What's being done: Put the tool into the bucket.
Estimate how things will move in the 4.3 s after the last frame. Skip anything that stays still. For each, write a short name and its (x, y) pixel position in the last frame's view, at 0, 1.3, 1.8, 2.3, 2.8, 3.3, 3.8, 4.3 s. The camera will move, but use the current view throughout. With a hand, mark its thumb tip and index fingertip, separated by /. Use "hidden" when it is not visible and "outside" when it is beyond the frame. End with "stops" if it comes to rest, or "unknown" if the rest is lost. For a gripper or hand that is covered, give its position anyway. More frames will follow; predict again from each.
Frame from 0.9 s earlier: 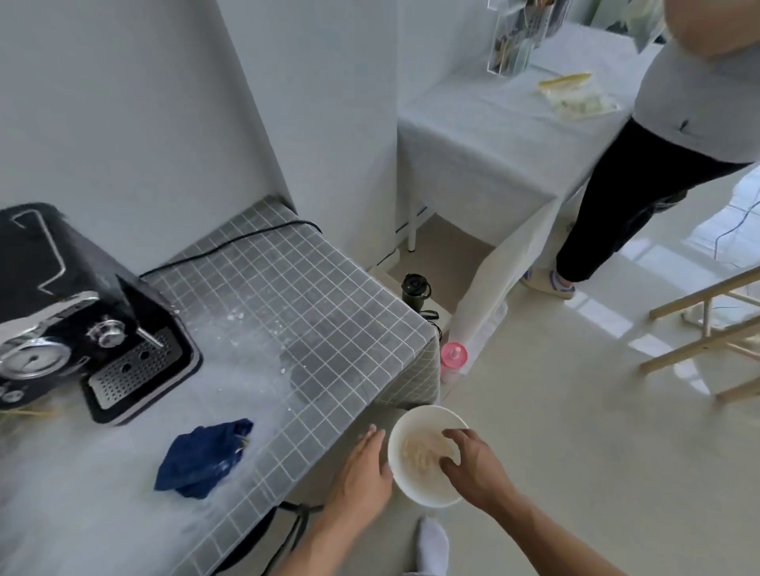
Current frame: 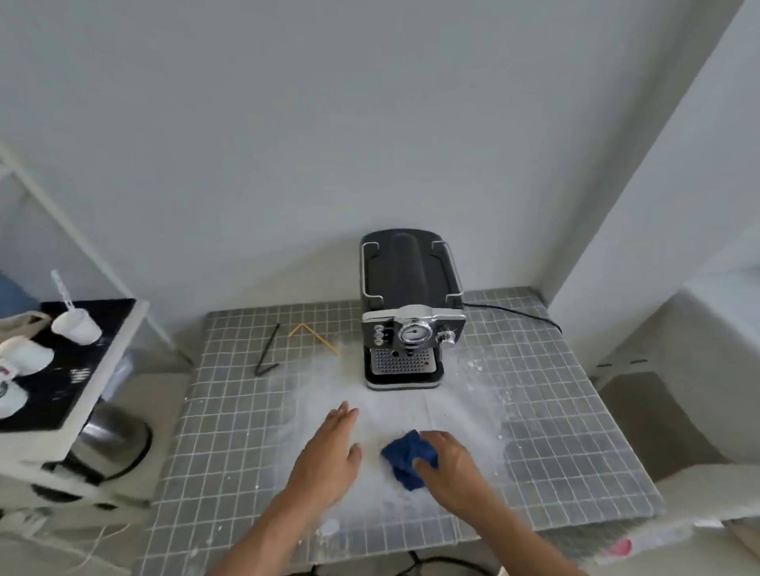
black bent straw: (266, 350) (270, 348) (262, 385) (325, 458) (500, 505) (541, 562) outside outside
yellow bent straw: (316, 335) (312, 339) (308, 362) (386, 434) (577, 519) outside outside hidden
left hand: (355, 439)/(352, 401) (263, 359)/(258, 364) (255, 401)/(252, 411) (333, 493)/(333, 493) (529, 568)/(535, 573) outside outside outside
right hand: (426, 467)/(413, 457) (322, 348)/(326, 353) (319, 382)/(329, 383) (406, 468)/(407, 475) outside outside outside outside

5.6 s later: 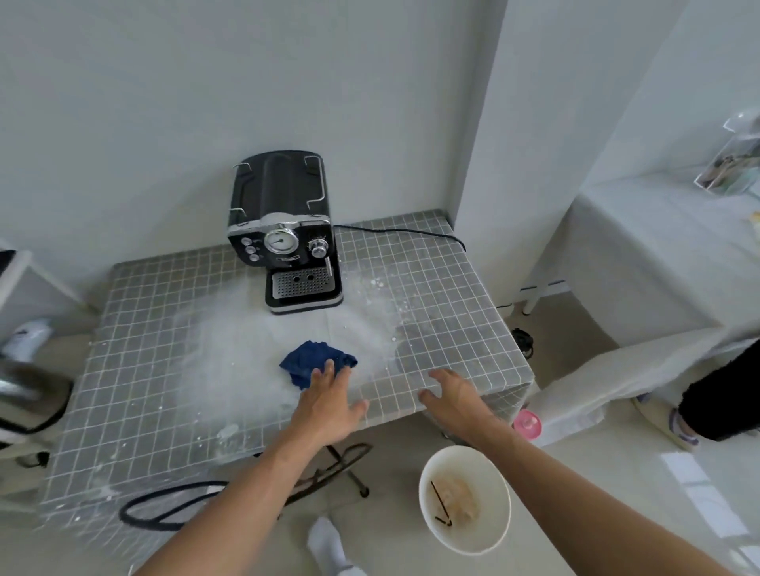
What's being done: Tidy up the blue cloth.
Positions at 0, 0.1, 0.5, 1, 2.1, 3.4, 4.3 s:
blue cloth: (315, 362) (315, 362) (316, 367) (322, 370) (453, 347) (420, 353) (433, 356)
left hand: (366, 398)/(344, 361) (337, 394)/(318, 361) (287, 373)/(283, 345) (301, 363)/(297, 346) (437, 321)/(438, 325) (427, 369)/(419, 367) (409, 339)/(408, 331)
right hand: (421, 391)/(431, 373) (397, 381)/(408, 363) (327, 368)/(335, 345) (340, 360)/(335, 352) (477, 321)/(477, 327) (457, 334)/(439, 337) (444, 333)/(451, 327)

